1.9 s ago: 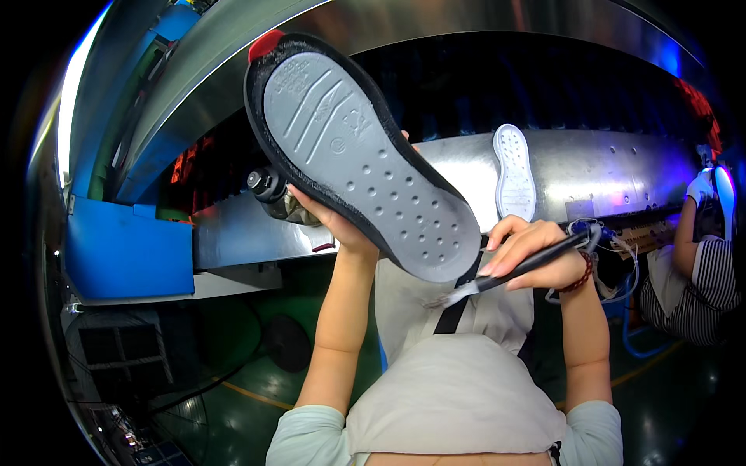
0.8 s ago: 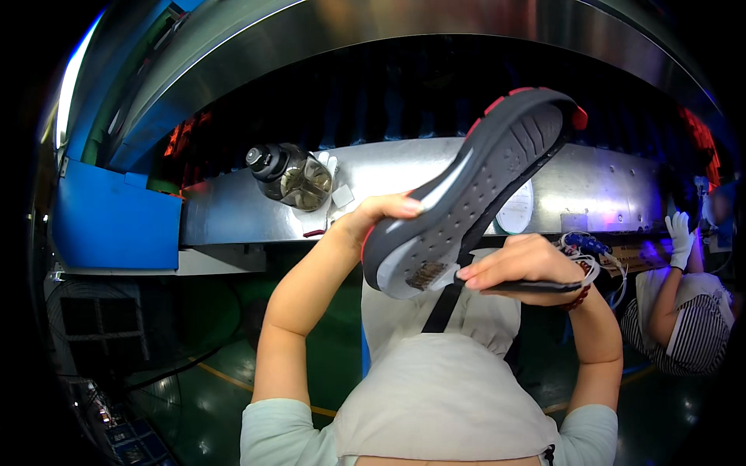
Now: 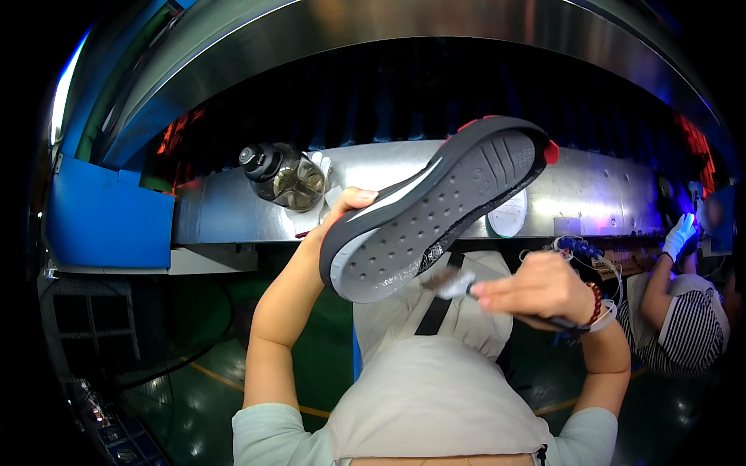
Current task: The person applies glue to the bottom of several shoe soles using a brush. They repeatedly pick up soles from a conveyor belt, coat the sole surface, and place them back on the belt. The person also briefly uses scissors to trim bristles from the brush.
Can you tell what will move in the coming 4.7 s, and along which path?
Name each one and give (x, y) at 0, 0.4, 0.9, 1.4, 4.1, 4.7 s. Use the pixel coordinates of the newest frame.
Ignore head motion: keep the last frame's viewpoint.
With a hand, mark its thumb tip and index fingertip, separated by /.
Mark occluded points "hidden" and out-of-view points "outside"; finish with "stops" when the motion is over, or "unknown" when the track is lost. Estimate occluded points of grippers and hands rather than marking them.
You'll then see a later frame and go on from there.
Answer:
black-handled glue brush: (507, 303) (528, 255) (532, 283) (540, 257) (524, 222) (504, 221)
left hand: (376, 199)/(413, 200) (363, 199)/(395, 198) (351, 206)/(377, 203) (355, 201)/(375, 199) unknown
right hand: (509, 300)/(490, 304) (523, 259)/(516, 253) (527, 285)/(519, 277) (527, 265)/(522, 250) (510, 211)/(508, 205) (504, 218)/(501, 213)

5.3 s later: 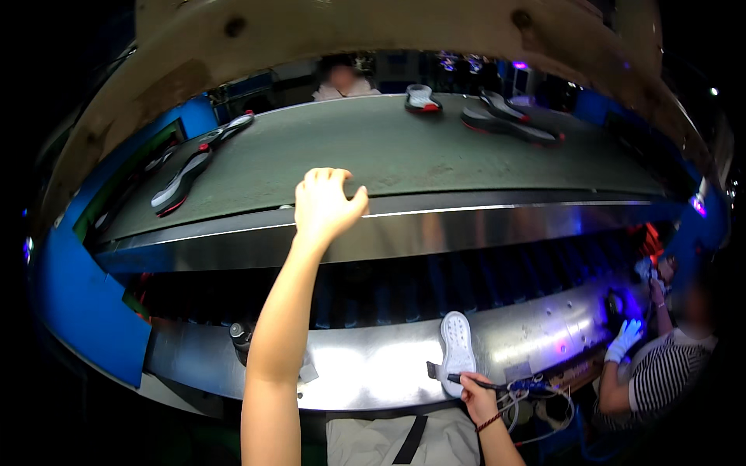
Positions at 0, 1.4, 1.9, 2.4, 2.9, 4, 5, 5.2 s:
left hand: (359, 191)/(342, 177) (364, 191)/(351, 181) (362, 189)/(344, 170) (373, 187)/(347, 172) (372, 190)/(343, 164) (446, 163)/(423, 130) (472, 140)/(453, 112) (465, 137)/(447, 118)
right hand: (462, 379)/(461, 376) (460, 382)/(458, 379) (453, 383)/(451, 381) (452, 383)/(450, 381) (453, 383)/(451, 381) (479, 378)/(478, 375) (453, 392)/(449, 389) (453, 389)/(450, 387)

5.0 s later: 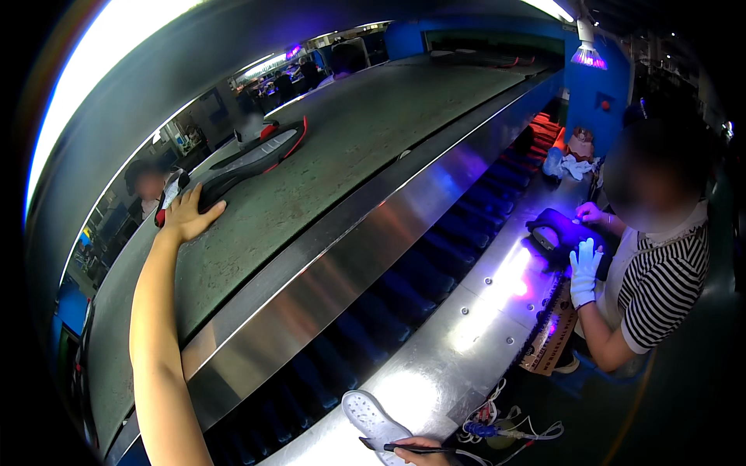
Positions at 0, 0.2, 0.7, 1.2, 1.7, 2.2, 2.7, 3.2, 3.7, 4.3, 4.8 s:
black-handled glue brush: (406, 447) (402, 446) (414, 447) (428, 438) outside (330, 458) outside outside outside outside outside
black and grey sole with red tip: (247, 161) (246, 165) (138, 339) (162, 448) outside outside outside outside outside outside outside
left hand: (222, 206)/(196, 185) (214, 208)/(192, 198) (143, 383)/(119, 366) outside outside outside outside outside outside outside outside
right hand: outside outside (401, 450)/(398, 444) (419, 443)/(417, 429) outside/(371, 461) (326, 459)/(323, 452) outside outside outside outside outside

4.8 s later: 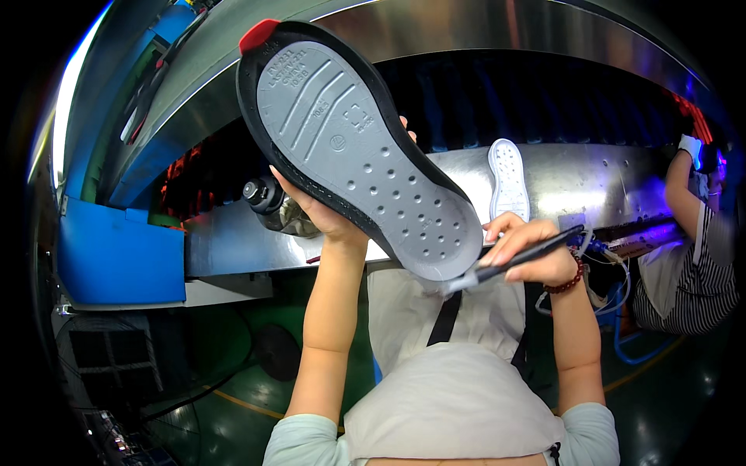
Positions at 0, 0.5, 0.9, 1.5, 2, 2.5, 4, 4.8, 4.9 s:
black-handled glue brush: (511, 261) (493, 275) (508, 287) (509, 290) (512, 250) (516, 287) (489, 297) (475, 248) (475, 252)
black and grey sole with red tip: (358, 154) (441, 141) (469, 191) (449, 229) (436, 218) (412, 218) (363, 189) (380, 129) (375, 132)
left hand: (275, 169)/(353, 106) (363, 215)/(421, 186) (406, 208)/(441, 195) (395, 215)/(426, 210) (359, 208)/(393, 204) (319, 199)/(349, 188) (280, 190)/(338, 142) (322, 228)/(383, 169) (325, 219)/(381, 169)
right hand: (503, 275)/(496, 260) (480, 296)/(472, 279) (497, 307)/(485, 296) (499, 299)/(489, 292) (501, 261)/(496, 253) (508, 293)/(502, 285) (479, 308)/(469, 295) (476, 256)/(473, 236) (470, 262)/(466, 244)

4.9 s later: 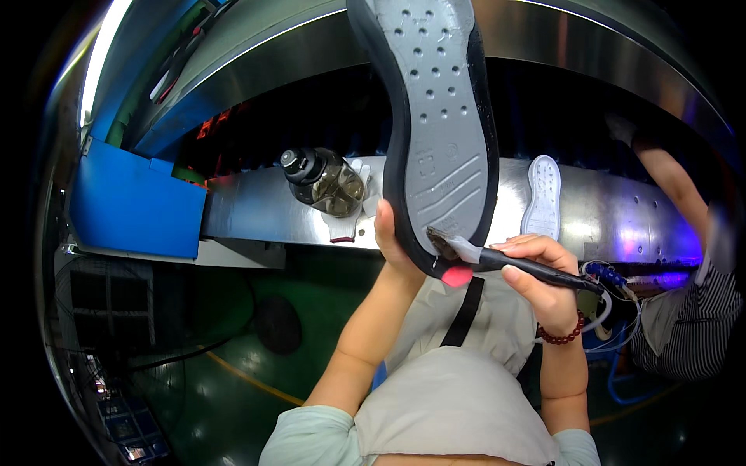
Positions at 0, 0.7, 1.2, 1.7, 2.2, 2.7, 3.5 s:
black-handled glue brush: (513, 264) (521, 242) (512, 265) (516, 285) (528, 295) (549, 275) (577, 273)
black and grey sole with red tip: (434, 126) (460, 127) (489, 131) (515, 159) (504, 230) (489, 234) (470, 225)
left hand: (371, 204)/(431, 164) (350, 180)/(440, 148) (389, 192)/(439, 154) (416, 174)/(471, 168) (455, 209)/(477, 224) (432, 218)/(459, 229) (385, 227)/(420, 230)
right hand: (506, 273)/(506, 255) (514, 252)/(517, 234) (499, 277)/(497, 257) (511, 299)/(506, 280) (521, 301)/(513, 295) (545, 277)/(539, 273) (568, 270)/(563, 261)

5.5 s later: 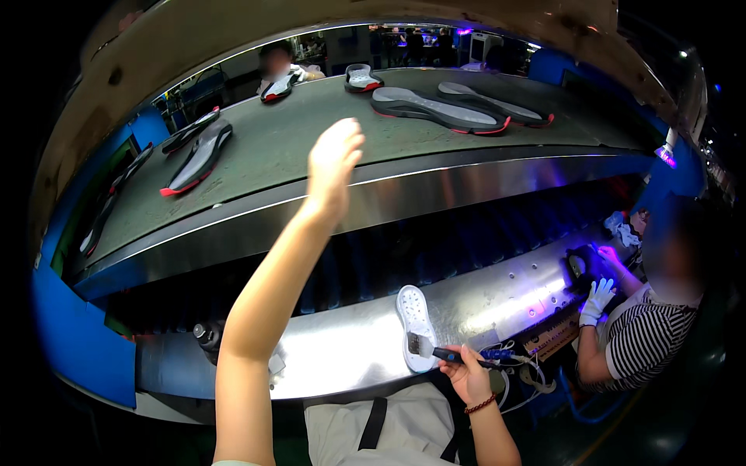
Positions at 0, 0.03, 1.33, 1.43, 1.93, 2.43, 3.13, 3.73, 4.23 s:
black-handled glue brush: (452, 355) (455, 356) (490, 326) (490, 336) (386, 327) (363, 345) (374, 388) (385, 398) (404, 383)
black and grey sole with red tip: (438, 112) (438, 112) (333, 224) (325, 260) (351, 370) (362, 368) (342, 372) (306, 344) (292, 333)
left hand: (328, 131)/(338, 125) (377, 129)/(371, 119) (286, 301)/(312, 266) (267, 338)/(308, 296) (303, 339)/(355, 325) (312, 343)/(357, 331) (284, 345)/(337, 322) (246, 337)/(299, 295) (221, 326)/(271, 278)
right hand: (468, 347)/(452, 348) (468, 349)/(453, 349) (492, 332)/(492, 317) (494, 342)/(491, 325) (385, 329)/(381, 319) (354, 348)/(352, 338) (364, 394)/(352, 380) (380, 406)/(369, 394) (398, 403)/(389, 391)

